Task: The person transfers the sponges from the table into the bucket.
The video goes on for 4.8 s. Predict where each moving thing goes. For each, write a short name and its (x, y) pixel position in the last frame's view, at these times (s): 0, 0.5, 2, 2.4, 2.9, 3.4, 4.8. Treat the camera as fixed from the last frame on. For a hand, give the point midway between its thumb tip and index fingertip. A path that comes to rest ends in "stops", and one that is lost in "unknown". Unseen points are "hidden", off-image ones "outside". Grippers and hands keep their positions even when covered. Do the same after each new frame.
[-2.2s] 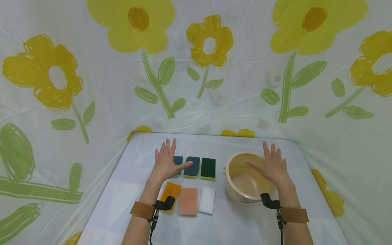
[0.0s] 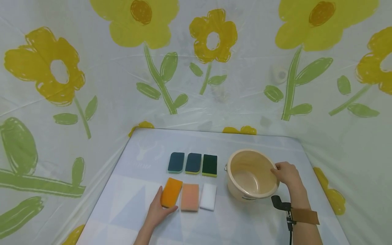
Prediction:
orange sponge: (171, 193) (172, 192) (215, 162) (239, 164) (254, 168) (257, 172) (249, 182)
left hand: (167, 197) (168, 198) (212, 167) (235, 168) (251, 174) (256, 179) (215, 158)

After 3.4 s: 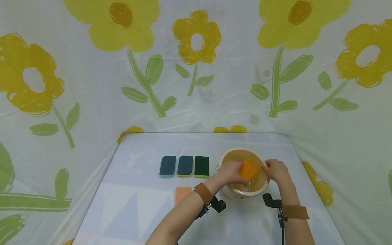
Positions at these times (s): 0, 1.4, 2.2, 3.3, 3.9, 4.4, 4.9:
orange sponge: (247, 170) (238, 182) stops
peach pink sponge: (183, 197) (183, 197) (183, 197) (183, 197) (183, 198) (183, 192) (188, 176)
left hand: (246, 177) (205, 159) (182, 185) (184, 198) (184, 197) (183, 190) (190, 173)

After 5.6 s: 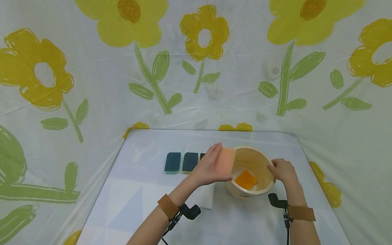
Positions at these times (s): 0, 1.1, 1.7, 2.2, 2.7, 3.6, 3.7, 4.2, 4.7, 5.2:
peach pink sponge: (224, 163) (248, 169) (244, 174) stops
white sponge: (205, 197) (205, 197) (205, 197) (205, 197) (205, 197) (205, 197) (205, 197) (208, 192) (208, 190) (212, 166)
left hand: (226, 161) (253, 168) (254, 167) (234, 162) (214, 172) (208, 191) (208, 191) (207, 192) (205, 191) (211, 166)

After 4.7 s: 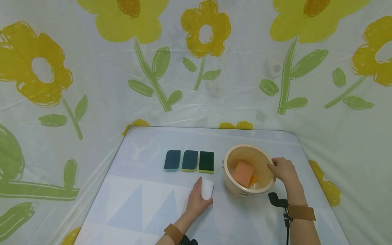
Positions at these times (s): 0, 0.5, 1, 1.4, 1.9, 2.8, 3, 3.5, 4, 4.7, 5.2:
white sponge: (207, 189) (212, 164) (244, 160) (249, 161) (252, 164) (243, 176) stops
left hand: (205, 189) (211, 164) (243, 159) (250, 162) (251, 164) (209, 151) (185, 155) (170, 164) (170, 165) (170, 164) (170, 161)

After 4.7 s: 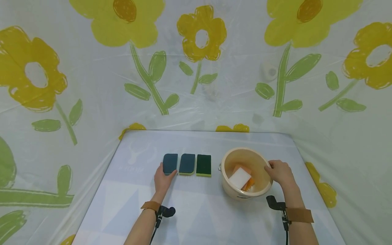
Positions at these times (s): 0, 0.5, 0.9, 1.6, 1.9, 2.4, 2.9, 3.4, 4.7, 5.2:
blue and mint sponge: (170, 164) (170, 160) (192, 153) (242, 162) (248, 166) (243, 172) (240, 176) stops
left hand: (167, 168) (167, 165) (189, 157) (239, 166) (246, 172) (245, 171) (244, 169) (231, 159) (185, 164) (186, 167)

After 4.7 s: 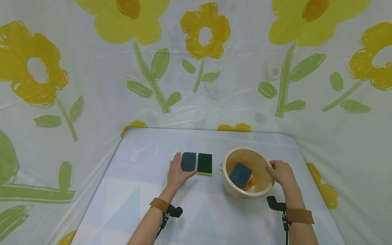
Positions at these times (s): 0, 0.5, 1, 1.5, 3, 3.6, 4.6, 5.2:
blue and yellow sponge: (188, 163) (190, 162) (190, 161) (189, 162) (222, 148) (243, 158) (242, 176) (242, 176)
left hand: (187, 163) (187, 165) (187, 165) (186, 165) (219, 151) (240, 160) (239, 167) (213, 157)

